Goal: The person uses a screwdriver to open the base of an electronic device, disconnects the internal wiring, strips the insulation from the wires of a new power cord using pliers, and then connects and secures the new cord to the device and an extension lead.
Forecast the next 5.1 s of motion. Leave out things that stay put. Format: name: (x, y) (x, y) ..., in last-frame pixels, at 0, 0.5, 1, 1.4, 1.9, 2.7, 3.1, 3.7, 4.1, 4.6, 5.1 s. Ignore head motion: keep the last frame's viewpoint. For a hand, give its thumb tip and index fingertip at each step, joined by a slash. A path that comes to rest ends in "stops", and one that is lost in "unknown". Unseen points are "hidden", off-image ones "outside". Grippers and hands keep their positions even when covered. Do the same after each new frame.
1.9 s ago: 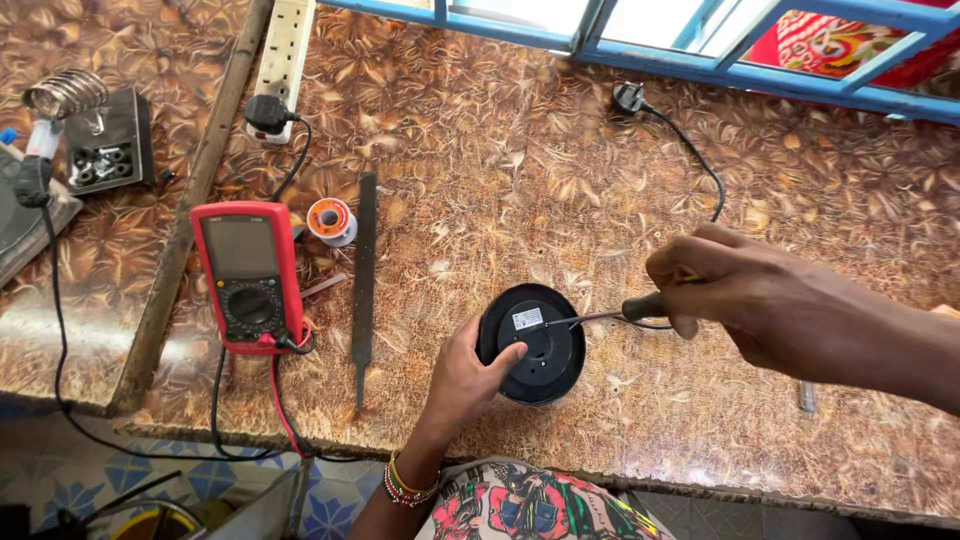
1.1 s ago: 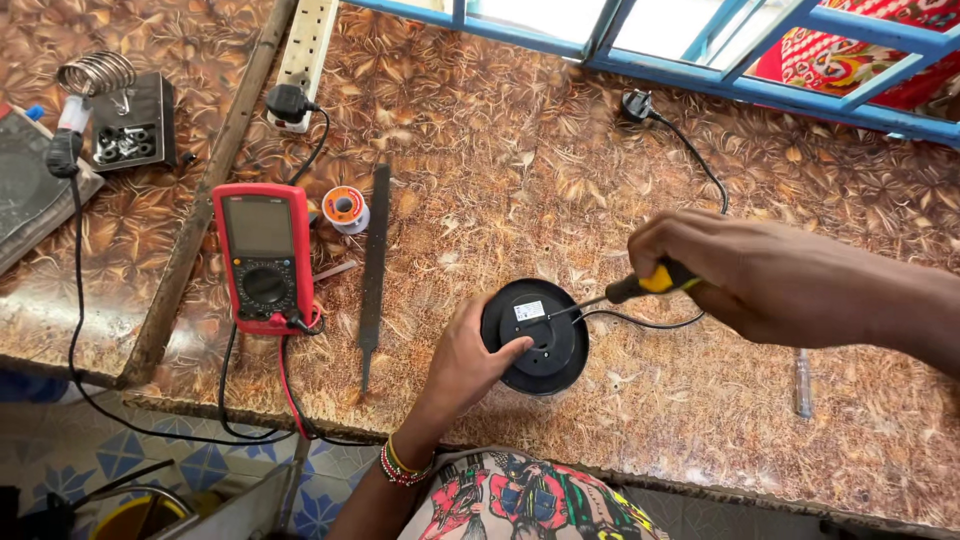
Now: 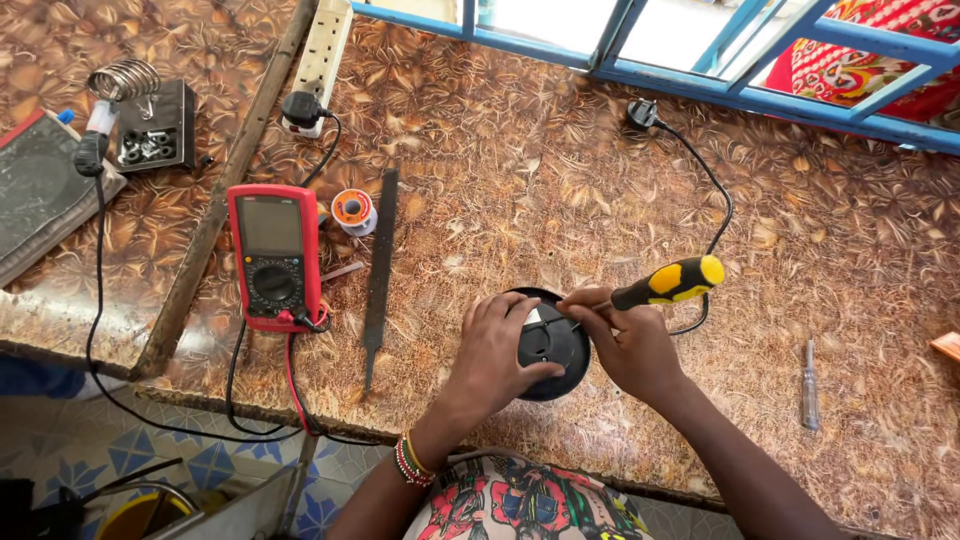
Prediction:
yellow and black screwdriver: (633, 294) (631, 287) (643, 292) (644, 317) (602, 317) (571, 290) (555, 307) hidden hidden hidden hidden
round black kettle base: (538, 343) (538, 347) (540, 347) (529, 347) (525, 352) (540, 350) (542, 352) (545, 353) (545, 347) (546, 365) (545, 356)
black cover disc with white label: (547, 341) (546, 346) (547, 345) (529, 346) (526, 350) (541, 350) (544, 353) (547, 357) (542, 344) (541, 349) (539, 354)
left hand: (559, 376)/(538, 304) (556, 354)/(544, 305) (553, 348)/(546, 306) (470, 291)/(486, 285) (502, 347)/(507, 325) (529, 344)/(523, 329) (527, 344)/(530, 322) (549, 357)/(521, 309) (547, 352)/(521, 304) (540, 355)/(511, 318) (545, 350)/(519, 310)
right hand: (580, 311)/(570, 298) (576, 307)/(564, 298) (587, 309)/(577, 301) (564, 336)/(560, 335) (538, 333)/(534, 335) (551, 316)/(553, 265) (539, 314)/(615, 296) (512, 329)/(541, 303) (526, 325)/(609, 312) (568, 358)/(526, 334) (544, 342)/(568, 310)

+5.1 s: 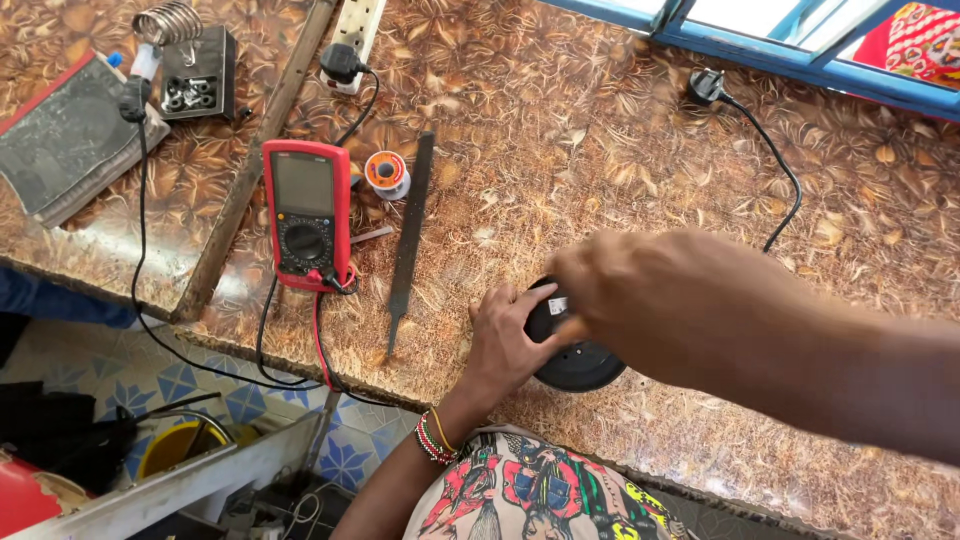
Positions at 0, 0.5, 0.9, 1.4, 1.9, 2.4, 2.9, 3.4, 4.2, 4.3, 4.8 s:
yellow and black screwdriver: hidden hidden (576, 319) (614, 282) (636, 285) (693, 320) (706, 352) (711, 419) (720, 372) (709, 377) (701, 358)
round black kettle base: (574, 336) (570, 338) (583, 336) (570, 335) (576, 332) (583, 332) (583, 332) (590, 322) (591, 295) stops
black cover disc with white label: (569, 333) (570, 341) (582, 342) (567, 337) (575, 336) (583, 330) (583, 330) (593, 321) (591, 298) stops
left hand: (575, 329)/(551, 285) (579, 339)/(559, 286) (558, 332)/(563, 325) (564, 354)/(547, 310) (557, 347)/(549, 311) (527, 309)/(544, 325) (573, 335)/(570, 295) (607, 362)/(599, 349) (574, 293)/(537, 291) (576, 296)/(537, 306) (571, 306)/(524, 327)
right hand: (578, 324)/(608, 292) (555, 324)/(597, 290) (584, 356)/(557, 299) (567, 316)/(556, 305) (571, 310)/(555, 306) (622, 335)/(608, 331) (630, 351)/(604, 343) (677, 441)/(693, 384) (726, 416)/(767, 386) (700, 420)/(751, 396) (725, 411)/(720, 416)

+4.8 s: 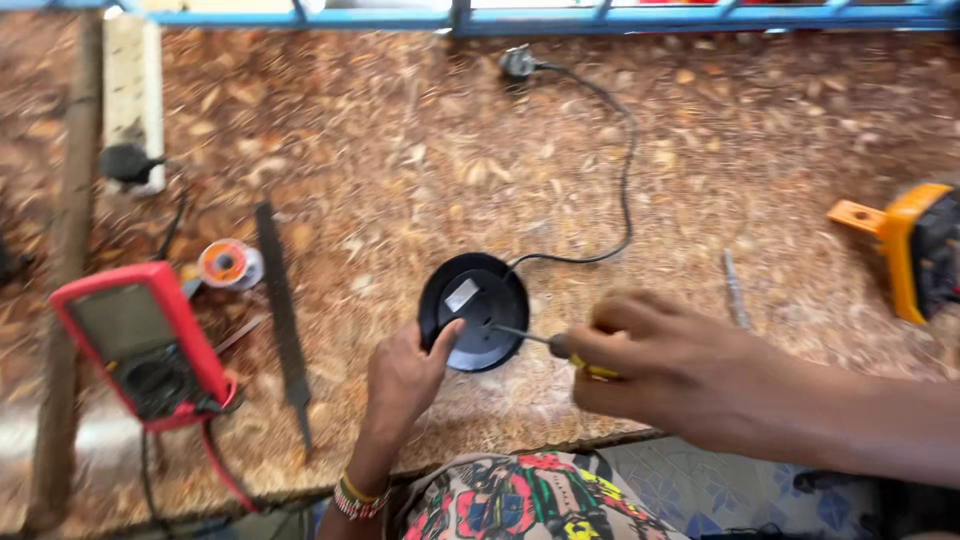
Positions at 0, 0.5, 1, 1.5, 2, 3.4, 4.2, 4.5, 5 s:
yellow and black screwdriver: (564, 347) (569, 357) (584, 338) (574, 338) (549, 340) (596, 239) (624, 282) (644, 316) (644, 316)
round black kettle base: (474, 312) (479, 310) (477, 312) (484, 309) (479, 302) (470, 310) (458, 327) stops
black cover disc with white label: (475, 310) (479, 310) (478, 312) (486, 301) (476, 301) (462, 297) (439, 283) (438, 301) (424, 302)
left hand: (458, 325)/(425, 361) (469, 325)/(436, 347) (468, 333)/(398, 296) (513, 339)/(500, 329) (493, 336)/(476, 312) (512, 350)/(425, 271) (423, 266)/(423, 271) (425, 267)/(439, 275) (407, 273)/(422, 292)
right hand: (599, 389)/(598, 395) (639, 390)/(576, 396) (612, 357)/(560, 351) (524, 355)/(525, 325) (541, 352)/(501, 312) (591, 282)/(577, 279) (604, 316)/(611, 294) (503, 296)/(513, 261) (660, 249)/(685, 235)

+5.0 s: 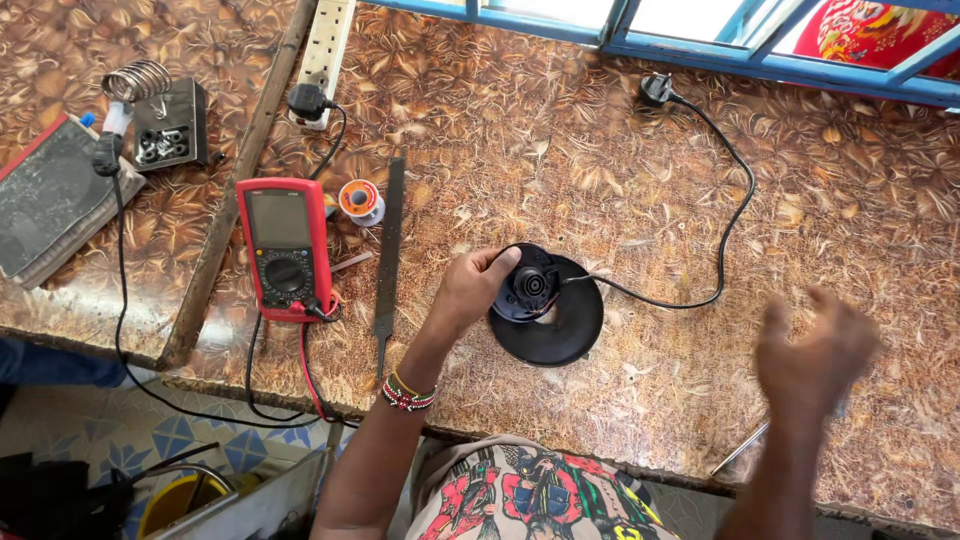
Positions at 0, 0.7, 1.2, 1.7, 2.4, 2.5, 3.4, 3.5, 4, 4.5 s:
black cover disc with white label: (525, 282) (546, 322) (563, 353) (557, 351) (556, 351) (556, 351) (551, 301) (547, 297) (535, 302) (532, 305)
black power cord with plug: (747, 199) (747, 199) (747, 199) (747, 199) (747, 199) (747, 199) (739, 213) (742, 219) (745, 227) (742, 229)
small black wired kettle connector: (533, 283) hidden hidden hidden hidden hidden (552, 302) (550, 298) (545, 309) (600, 278)
left hand: (519, 251)/(524, 273) (569, 382)/(570, 323) (494, 270)/(501, 264) (473, 259)/(478, 259) (366, 247)/(378, 234) (363, 247)/(374, 229) (524, 269)/(549, 289) (521, 276)/(543, 295) (515, 280)/(537, 296) (534, 294)/(515, 264)
right hand: (777, 298)/(808, 292) (730, 312)/(739, 294) (571, 323)/(569, 292) (580, 338)/(574, 309) (614, 345)/(593, 318) (631, 345)/(614, 318) (614, 309)/(604, 294) (598, 315)/(589, 301) (574, 331)/(573, 321) (613, 319)/(596, 328)

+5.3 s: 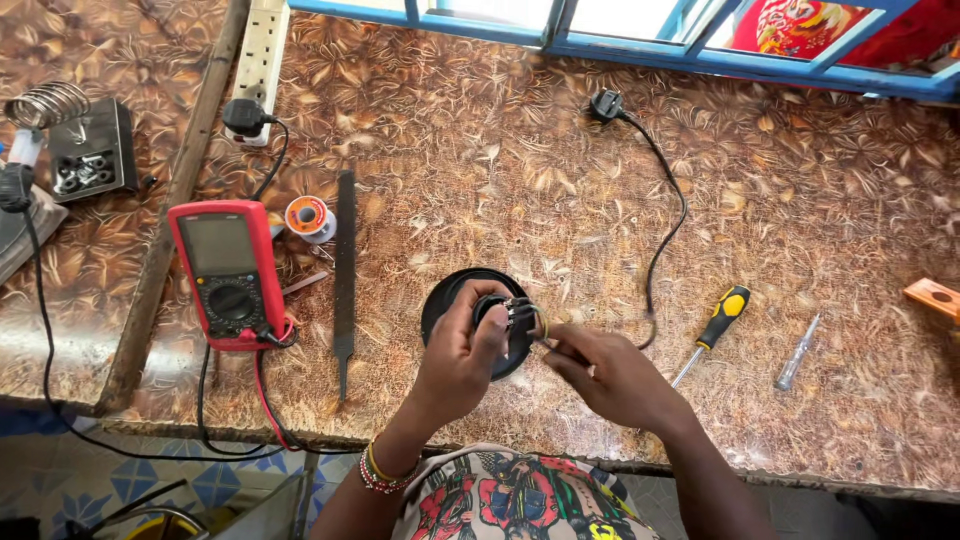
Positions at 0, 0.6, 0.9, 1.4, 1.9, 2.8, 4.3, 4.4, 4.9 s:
black power cord with plug: (679, 224) (648, 232) stops
small black wired kettle connector: (507, 315) (504, 348) (508, 356) (513, 370) (527, 369) (537, 385) (525, 365) stops
left hand: (501, 316)/(517, 305) (496, 343)/(522, 340) (497, 348)/(525, 352) (518, 367)/(532, 372) (509, 347)/(535, 360) (525, 358)/(544, 374) (505, 356)/(535, 352) (513, 355)/(534, 353) (515, 340)/(545, 352)
right hand: (547, 361)/(533, 345) (569, 361)/(541, 378) (574, 363)/(546, 358) (547, 380)/(548, 399) (557, 369)/(548, 394) (563, 376)/(567, 401) (558, 380)/(556, 380) (551, 380)/(552, 386) (560, 375)/(557, 382)

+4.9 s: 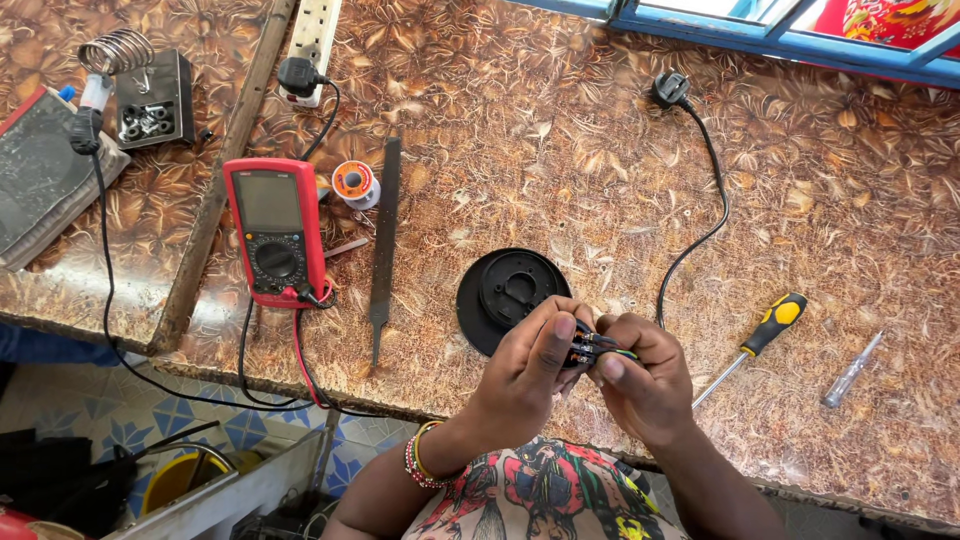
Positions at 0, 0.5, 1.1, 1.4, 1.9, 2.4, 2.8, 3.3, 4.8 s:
black power cord with plug: (720, 225) (728, 222) (746, 245) (739, 234) (728, 215) (714, 219) (715, 215) (718, 213) (725, 213)
small black wired kettle connector: (578, 347) (567, 342) (526, 305) (530, 300) (522, 309) (528, 321) (531, 319) (536, 318) (550, 323)
clear tester screwdriver: (852, 370) (852, 370) (877, 359) (860, 367) (627, 352) (608, 372) (610, 362) (610, 359) (596, 355)
left hand: (566, 321)/(593, 337) (569, 329)/(578, 338) (506, 285)/(526, 292) (529, 295)/(543, 286) (500, 289)/(559, 312) (509, 305)/(561, 310) (515, 308)/(567, 308) (532, 316)/(563, 313) (542, 302)/(560, 319)
right hand: (606, 362)/(600, 369) (575, 370)/(590, 383) (838, 342)/(890, 350) (849, 371)/(868, 367) (644, 377)/(641, 337) (627, 395)/(618, 361) (647, 375)/(615, 347) (624, 383)/(609, 359) (615, 388)/(601, 352)

